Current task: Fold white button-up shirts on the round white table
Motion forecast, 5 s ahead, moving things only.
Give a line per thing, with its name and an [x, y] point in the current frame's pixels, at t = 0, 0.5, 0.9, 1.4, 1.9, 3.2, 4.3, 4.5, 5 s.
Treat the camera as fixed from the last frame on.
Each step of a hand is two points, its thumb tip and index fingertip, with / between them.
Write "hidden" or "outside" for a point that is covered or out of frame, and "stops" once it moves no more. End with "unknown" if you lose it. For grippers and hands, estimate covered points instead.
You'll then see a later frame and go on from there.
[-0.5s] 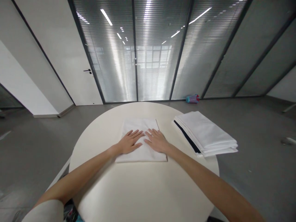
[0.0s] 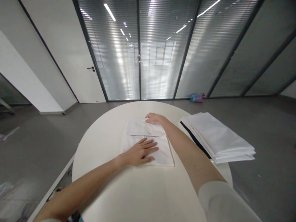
white button-up shirt: [148, 141] [147, 136] [148, 140] [147, 134] [147, 141] [146, 146] [147, 150] [147, 149] [145, 148]
left hand: [154, 159]/[161, 149] [152, 143]/[153, 135] [149, 144]/[153, 140] [132, 133]/[128, 125] [132, 134]/[129, 131] [123, 139]/[125, 136] [146, 149]/[148, 136] [146, 151]/[147, 136] [141, 153]/[140, 136]
right hand: [147, 122]/[146, 119] [145, 120]/[143, 119] [163, 134]/[159, 130] [156, 115]/[157, 115] [161, 134]/[161, 124] [170, 138]/[168, 136] [153, 142]/[151, 137] [142, 145]/[146, 133] [149, 149]/[153, 134]

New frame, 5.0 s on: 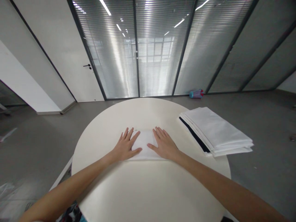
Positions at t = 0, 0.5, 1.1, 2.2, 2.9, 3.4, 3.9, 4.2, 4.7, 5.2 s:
white button-up shirt: [145, 144] [146, 144] [148, 152] [217, 124] [217, 124] [201, 120] [174, 104] stops
stack of folded shirts: [215, 135] [215, 135] [215, 135] [215, 135] [218, 141] [202, 135] [175, 116] stops
left hand: [140, 149]/[139, 133] [139, 146]/[137, 132] [131, 157]/[139, 157] [200, 124]/[209, 121] [206, 127]/[193, 116] [193, 125]/[180, 115] [169, 107]/[162, 101] [148, 130]/[149, 119] [136, 164]/[140, 145] [136, 166]/[140, 148]
right hand: [148, 145]/[153, 130] [152, 141]/[154, 130] [156, 143]/[158, 142] [227, 118]/[228, 121] [220, 114]/[213, 117] [204, 113]/[202, 118] [178, 100]/[179, 105] [175, 105]/[171, 99] [149, 161]/[144, 144] unknown

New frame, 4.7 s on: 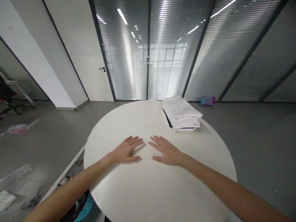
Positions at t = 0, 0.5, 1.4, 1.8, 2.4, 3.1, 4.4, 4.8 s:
white button-up shirt: [181, 108] [181, 108] [181, 108] [181, 108] [183, 108] [161, 111] [122, 112] [118, 110]
stack of folded shirts: [181, 118] [181, 118] [181, 118] [181, 118] [182, 118] [160, 122] [121, 124] [118, 121]
left hand: [140, 159]/[145, 142] [140, 161]/[145, 145] [138, 140]/[131, 145] [164, 98]/[164, 100] [170, 101]/[168, 106] [145, 117]/[141, 121] [101, 115]/[104, 116] [98, 112]/[105, 117]

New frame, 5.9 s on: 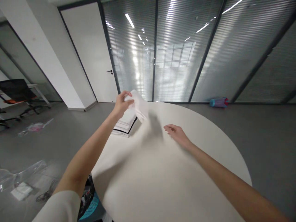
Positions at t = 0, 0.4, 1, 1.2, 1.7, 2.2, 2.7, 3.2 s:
white button-up shirt: [138, 105] [178, 131] [180, 132] [179, 131] [184, 133] [174, 130] [170, 129] [174, 132]
left hand: [133, 102]/[129, 97] [170, 134]/[166, 132] [169, 126]/[168, 128] [162, 134]/[159, 133] [174, 131]/[173, 128] [165, 142]/[165, 138] [146, 120]/[143, 119] [144, 133]/[145, 132]
right hand: [165, 127]/[163, 129] [186, 123]/[183, 122] unknown

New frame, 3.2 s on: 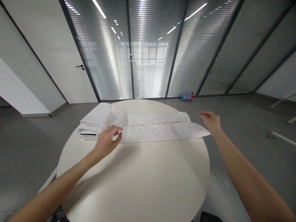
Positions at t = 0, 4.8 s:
left hand: [121, 133]/[122, 131] [145, 128]/[144, 121]
right hand: [195, 113]/[192, 114] [153, 115]/[155, 107]

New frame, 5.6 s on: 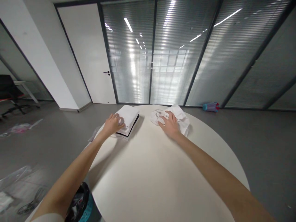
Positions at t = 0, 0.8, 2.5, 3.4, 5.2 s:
white button-up shirt: [172, 120] [185, 124] stops
white button-up shirt: [125, 117] [156, 121] [172, 162] [170, 183] [233, 166]
left hand: [124, 123]/[123, 120] [148, 115]/[143, 111] [118, 144]/[124, 148] [161, 202]/[164, 197] [207, 176]/[191, 132]
right hand: [159, 122]/[160, 118] [166, 128]/[160, 127] [240, 154]/[234, 157] [177, 154]/[176, 155] unknown

